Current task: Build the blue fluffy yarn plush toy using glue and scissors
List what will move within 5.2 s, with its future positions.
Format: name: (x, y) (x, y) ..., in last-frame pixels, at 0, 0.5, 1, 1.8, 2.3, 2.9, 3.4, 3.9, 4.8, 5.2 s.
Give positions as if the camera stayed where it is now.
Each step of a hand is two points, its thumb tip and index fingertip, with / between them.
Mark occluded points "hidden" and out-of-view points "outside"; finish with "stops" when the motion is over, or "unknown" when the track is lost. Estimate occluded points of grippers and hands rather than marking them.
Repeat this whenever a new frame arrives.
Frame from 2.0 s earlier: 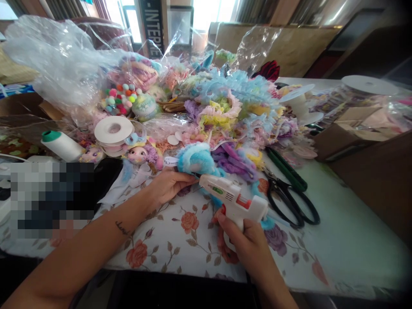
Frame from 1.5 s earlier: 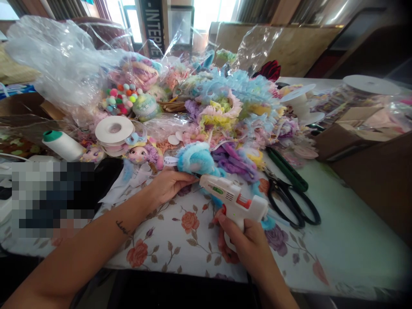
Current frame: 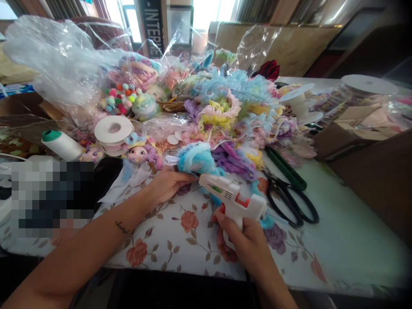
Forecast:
white hot glue gun: (235, 200) (235, 200) (345, 220) (377, 194) stops
blue fluffy yarn plush toy: (196, 161) (195, 160) (194, 161) (201, 168) (207, 176) (210, 176) (213, 175) stops
left hand: (198, 176)/(197, 166) (196, 175)/(197, 164) (191, 171)/(193, 156) (199, 180)/(203, 161) (200, 188)/(200, 177) (202, 167)/(198, 157) (201, 167)/(203, 157) stops
right hand: (215, 210)/(216, 223) (216, 209)/(213, 213) (303, 220)/(290, 219) (279, 184)/(280, 171) (204, 178)/(210, 162) (207, 174)/(218, 170) (209, 173)/(222, 172) stops

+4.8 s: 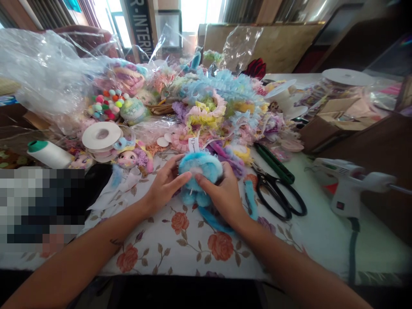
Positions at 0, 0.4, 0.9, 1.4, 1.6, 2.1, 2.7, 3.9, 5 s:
left hand: (188, 168)/(189, 155) (188, 169)/(189, 155) (188, 171)/(190, 155) (187, 167)/(188, 158) (187, 167)/(188, 159) (187, 166)/(189, 158) (193, 173)/(192, 161) (194, 182)/(191, 161) (190, 179)/(191, 164)

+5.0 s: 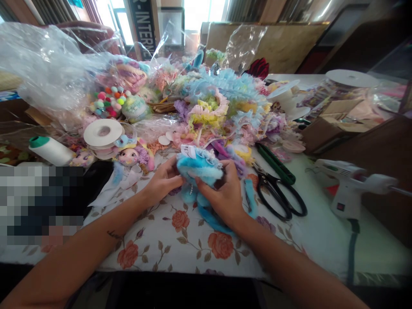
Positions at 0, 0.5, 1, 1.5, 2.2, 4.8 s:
left hand: (191, 178)/(192, 162) (193, 178)/(193, 162) (192, 178)/(193, 161) (195, 174)/(193, 164) (196, 175)/(193, 164) (103, 182)/(80, 167)
right hand: (195, 178)/(212, 170) (197, 174)/(214, 168) (198, 173)/(215, 169) (195, 173)/(211, 170) (197, 169)/(201, 165) unknown

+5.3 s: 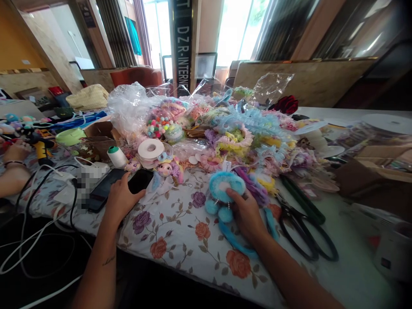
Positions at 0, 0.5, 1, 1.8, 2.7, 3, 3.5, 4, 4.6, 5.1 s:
left hand: (143, 188)/(129, 172) (143, 188)/(130, 172) (137, 192)/(122, 176) (139, 188)/(125, 173) (136, 192)/(126, 177) (138, 193)/(129, 178) (135, 177)/(126, 162) (218, 168)/(218, 164) (224, 195)/(218, 178) (218, 192)/(217, 177)

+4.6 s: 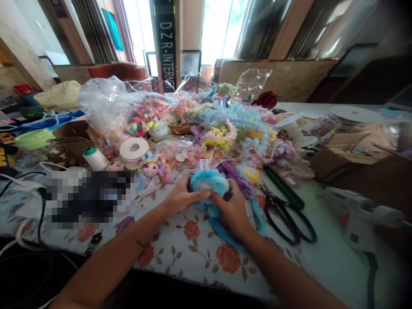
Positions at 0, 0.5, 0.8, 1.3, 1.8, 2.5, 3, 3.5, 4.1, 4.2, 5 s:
blue fluffy yarn plush toy: (209, 189) (211, 189) (210, 190) (210, 189) (206, 189) (200, 188) (197, 185) (194, 183) (201, 187) (200, 188) (205, 201)
left hand: (211, 191)/(205, 173) (204, 187)/(203, 172) (204, 185)/(203, 178) (204, 186)/(202, 179) (202, 184)/(197, 172) (204, 187)/(197, 173) (201, 182)/(192, 169) (198, 180)/(189, 168) (205, 187)/(198, 175) (204, 187)/(197, 175) (210, 196)/(205, 182)
right hand: (207, 187)/(218, 187) (211, 186)/(219, 185) (210, 187)/(219, 186) (210, 188)/(217, 185) (207, 187)/(213, 183) (214, 185)/(216, 179) (216, 188)/(221, 185) (198, 212)/(192, 213) (186, 215)/(182, 210) (185, 220)/(181, 215) (208, 186)/(218, 193)

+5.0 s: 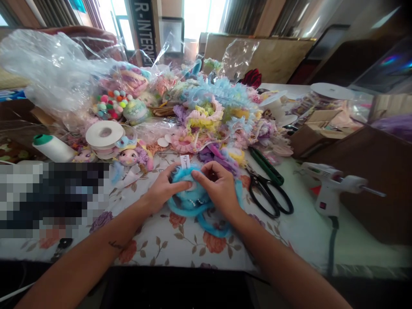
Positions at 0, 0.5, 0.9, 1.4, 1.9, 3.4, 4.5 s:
blue fluffy yarn plush toy: (190, 186) (189, 188) (190, 188) (189, 188) (188, 191) (172, 168) (174, 169)
large black scissors: (265, 189) (265, 189) (265, 189) (265, 189) (265, 189) (294, 195) (207, 194)
left hand: (195, 181)/(190, 166) (196, 178)/(189, 168) (193, 177)/(190, 169) (193, 176)/(190, 169) (193, 183)/(190, 168) (172, 156)/(166, 149) (172, 158)/(169, 146)
right hand: (193, 170)/(204, 177) (194, 169)/(201, 177) (197, 167)/(202, 178) (197, 171)/(199, 174) (193, 173)/(193, 180) (291, 196)/(304, 203) (207, 191)/(217, 216)

